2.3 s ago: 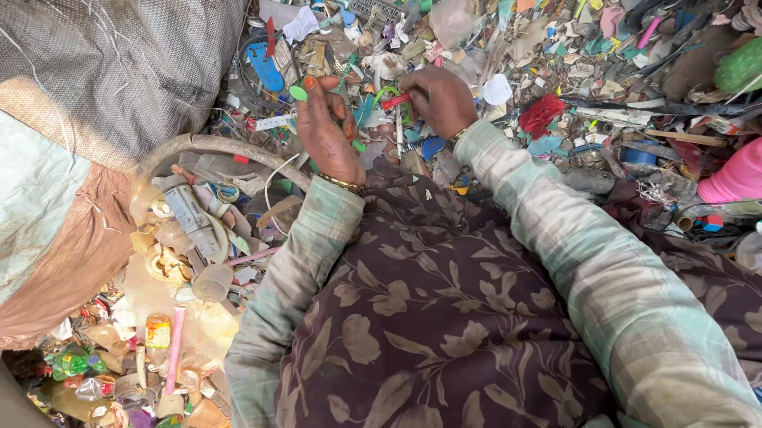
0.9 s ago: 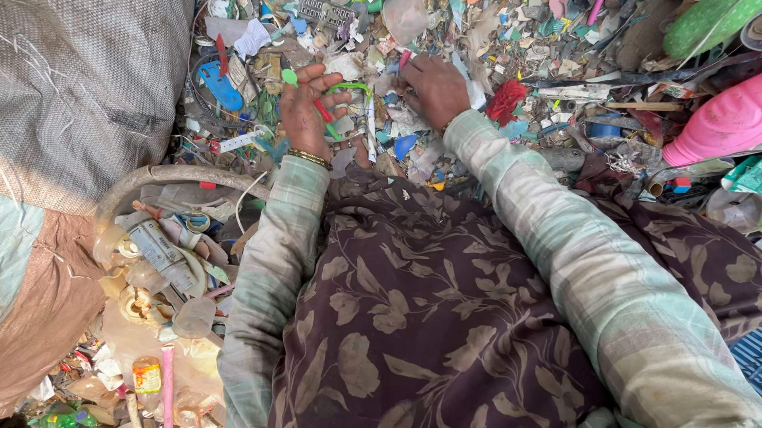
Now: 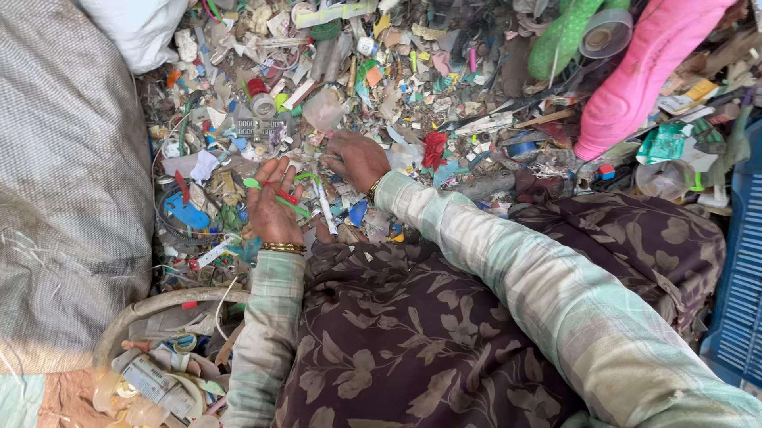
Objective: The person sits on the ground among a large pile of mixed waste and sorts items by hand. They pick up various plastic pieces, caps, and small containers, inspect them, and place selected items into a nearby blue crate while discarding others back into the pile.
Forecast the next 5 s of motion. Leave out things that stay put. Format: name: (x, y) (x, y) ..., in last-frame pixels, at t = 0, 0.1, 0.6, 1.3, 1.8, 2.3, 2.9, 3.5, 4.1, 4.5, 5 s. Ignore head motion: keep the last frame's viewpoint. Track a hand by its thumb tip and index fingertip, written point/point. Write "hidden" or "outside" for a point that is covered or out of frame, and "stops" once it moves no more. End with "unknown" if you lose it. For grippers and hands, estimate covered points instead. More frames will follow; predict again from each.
small green plastic spoon: (252, 183) (280, 160) (682, 110) hidden hidden hidden hidden hidden hidden hidden hidden
red plastic stick: (283, 194) (313, 177) (684, 138) hidden hidden hidden hidden hidden hidden hidden hidden
clear plastic cup: (605, 34) (605, 34) (605, 34) (605, 34) (733, 37) hidden hidden hidden hidden hidden hidden
pink plastic bottle: (637, 71) (637, 71) (637, 71) (637, 71) (637, 71) (637, 71) (314, 178) (282, 197) (257, 197) (183, 414) outside
green dotted cactus-shaped toy: (562, 36) (562, 36) (562, 36) (562, 36) (562, 36) (562, 36) (562, 36) (562, 36) (569, 42) (537, 54) (537, 54)
left hand: (273, 179)/(274, 159) (300, 159)/(301, 137) (439, 174)/(452, 145) (394, 172)/(407, 157) (373, 177)/(387, 160) (376, 174)/(387, 155) (334, 167)/(344, 147) (344, 179)/(327, 142) (282, 200)/(247, 151) (253, 351)/(155, 347) unknown
right hand: (327, 165)/(330, 153) (329, 169)/(336, 163) (647, 166)/(666, 159) (613, 98)/(655, 47) (711, 49)/(735, 27) unknown

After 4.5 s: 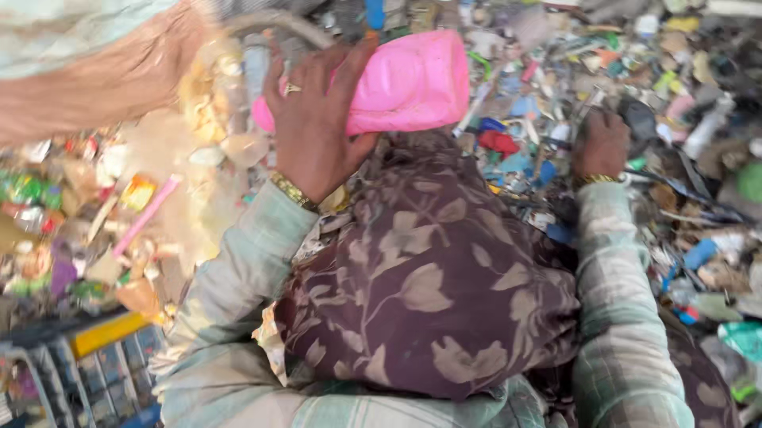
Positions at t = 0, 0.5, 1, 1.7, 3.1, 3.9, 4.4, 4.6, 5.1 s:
pink plastic bottle: (375, 86) (205, 199) (90, 277) hidden hidden hidden hidden hidden hidden
white and green plastic grid piece: hidden hidden hidden hidden hidden outside outside (631, 176) (528, 127)
small brown cap: hidden hidden hidden hidden (525, 116) (516, 119) (528, 127) (558, 143) hidden
right hand: (585, 139)/(592, 119) (609, 127)/(608, 114) (664, 182)/(666, 173) (629, 206)/(648, 193) (702, 211)/(756, 219) outside outside (658, 184)/(658, 193) (676, 163)/(716, 174)

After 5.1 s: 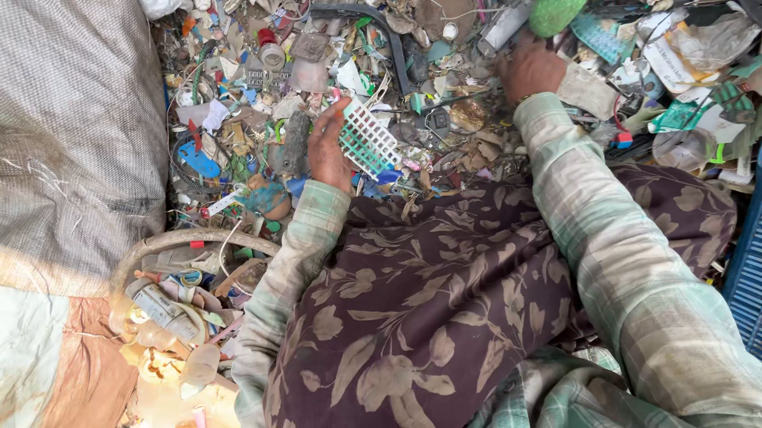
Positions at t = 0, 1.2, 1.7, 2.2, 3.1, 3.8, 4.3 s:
white and green plastic grid piece: (368, 139) (366, 121) (318, 130) (325, 138) (396, 154) hidden hidden
grey-green plastic stick: hidden (472, 65) (380, 94) (447, 16) (394, 108) hidden hidden
left hand: (339, 118)/(346, 103) (331, 114)/(329, 93) (282, 134)/(279, 117) (290, 140)/(288, 124) (364, 121)/(372, 101) (326, 131)/(349, 113) (331, 125)/(346, 111)
right hand: (493, 49)/(526, 30) (495, 71)/(493, 65) (384, 102)/(375, 76) (405, 28)/(419, 7) (387, 111)/(399, 92) unknown

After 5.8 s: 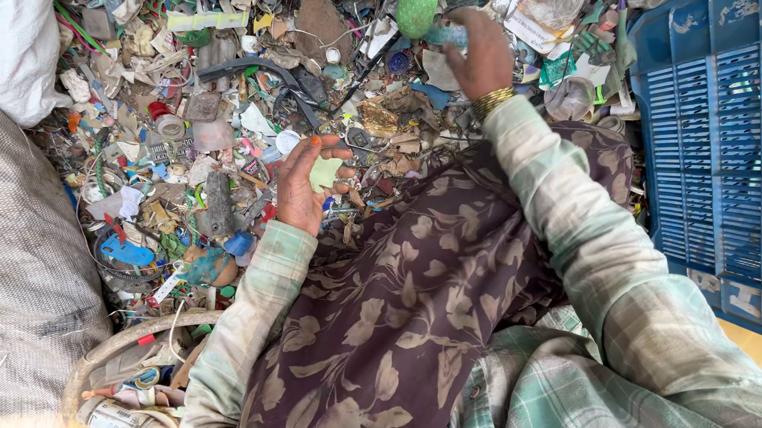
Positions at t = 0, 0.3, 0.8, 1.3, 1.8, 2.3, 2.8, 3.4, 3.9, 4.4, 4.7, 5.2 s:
pale green plastic fragment: (324, 174) (323, 164) (325, 163) (353, 168) (335, 157) hidden hidden hidden hidden hidden hidden hidden
turquoise plastic strip: (445, 36) (409, 67) (406, 83) (390, 152) (372, 150) (342, 145) (314, 158) (325, 164) (321, 161) (322, 159) (320, 157) (323, 162)
dark blue round cap: (399, 62) (399, 62) (399, 62) (399, 62) (399, 62) (399, 62) (376, 106) (351, 156) (349, 151) (349, 149) (347, 146) (348, 154)
left hand: (313, 142)/(334, 140) (311, 136)/(325, 129) (315, 139)/(324, 127) (357, 154)/(365, 145) (333, 139)/(338, 126) (337, 137)/(331, 120) (319, 130)/(329, 122) (335, 139)/(343, 123) (331, 138)/(340, 123) (329, 137)/(339, 122) stops
right hand: (443, 43)/(450, 10) (425, 66)/(427, 58) (409, 99)/(423, 81) (399, 117)/(401, 111) (384, 143)/(369, 121) (370, 152)/(369, 151) (387, 128)/(378, 107) (388, 72)/(385, 62) (428, 87)/(418, 76) (407, 90)/(406, 70) (382, 124)/(377, 101) (361, 133)/(360, 80)

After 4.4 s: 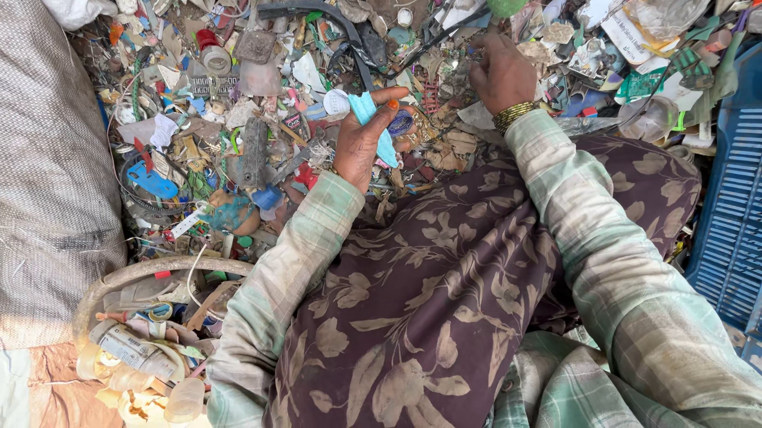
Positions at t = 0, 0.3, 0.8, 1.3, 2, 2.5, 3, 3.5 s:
turquoise plastic strip: (374, 127) (373, 125) (373, 132) (352, 129) (319, 120) (348, 126) (354, 126) (349, 120)
dark blue round cap: (399, 121) (398, 119) (396, 127) (377, 122) (342, 105) (373, 119) (371, 124) (373, 111)
pale lilac plastic spoon: hidden hidden hidden hidden hidden (479, 50) (389, 136) (399, 103)
round white plastic lid: hidden hidden hidden hidden hidden (503, 39) (503, 39) (447, 64)
left hand: (390, 106)/(401, 92) (389, 103)/(400, 89) (386, 105)/(398, 96) (378, 114)/(376, 95) (336, 94)/(333, 72) (373, 107)/(372, 89) (371, 101)/(370, 105) (362, 91)/(368, 90)
right hand: (471, 71)/(475, 49) (436, 102)/(437, 77) (423, 108)/(433, 51) (540, 42)/(590, 4) (480, 52)/(492, 26) (460, 66)/(465, 60) (431, 84)/(438, 80) (448, 51)/(442, 51)

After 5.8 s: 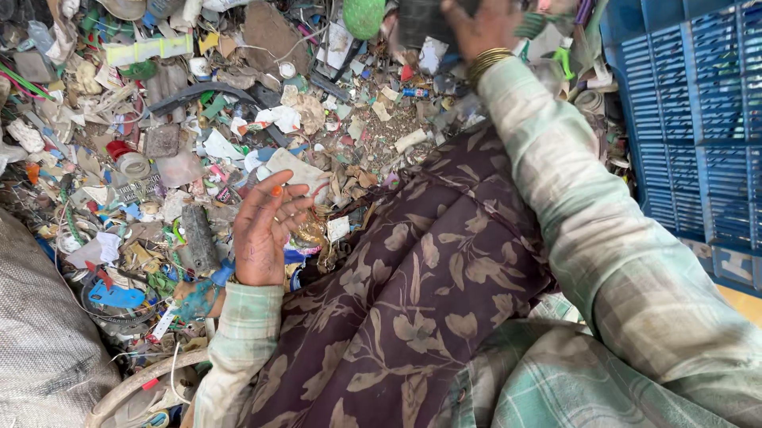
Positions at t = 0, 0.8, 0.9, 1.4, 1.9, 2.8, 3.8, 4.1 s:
green ribbed plastic piece: (532, 24) (532, 24) (514, 36) (274, 204) (216, 207) stops
white plastic fragment: hidden hidden hidden hidden hidden hidden (296, 168) (322, 182)
left hand: (275, 193)/(286, 174) (245, 183)/(245, 161) (248, 182)/(248, 159) (221, 186)/(221, 164) (220, 188)/(221, 164) (240, 175)/(255, 149) (291, 168)/(302, 144) (290, 169)/(330, 156)
right hand: (448, 8)/outside (529, 19)/outside (507, 54)/(530, 1) (291, 220)/(257, 181) (462, 113)/(456, 52) (428, 117)/(426, 98) (383, 127)/(384, 110) (381, 145)/(377, 123)

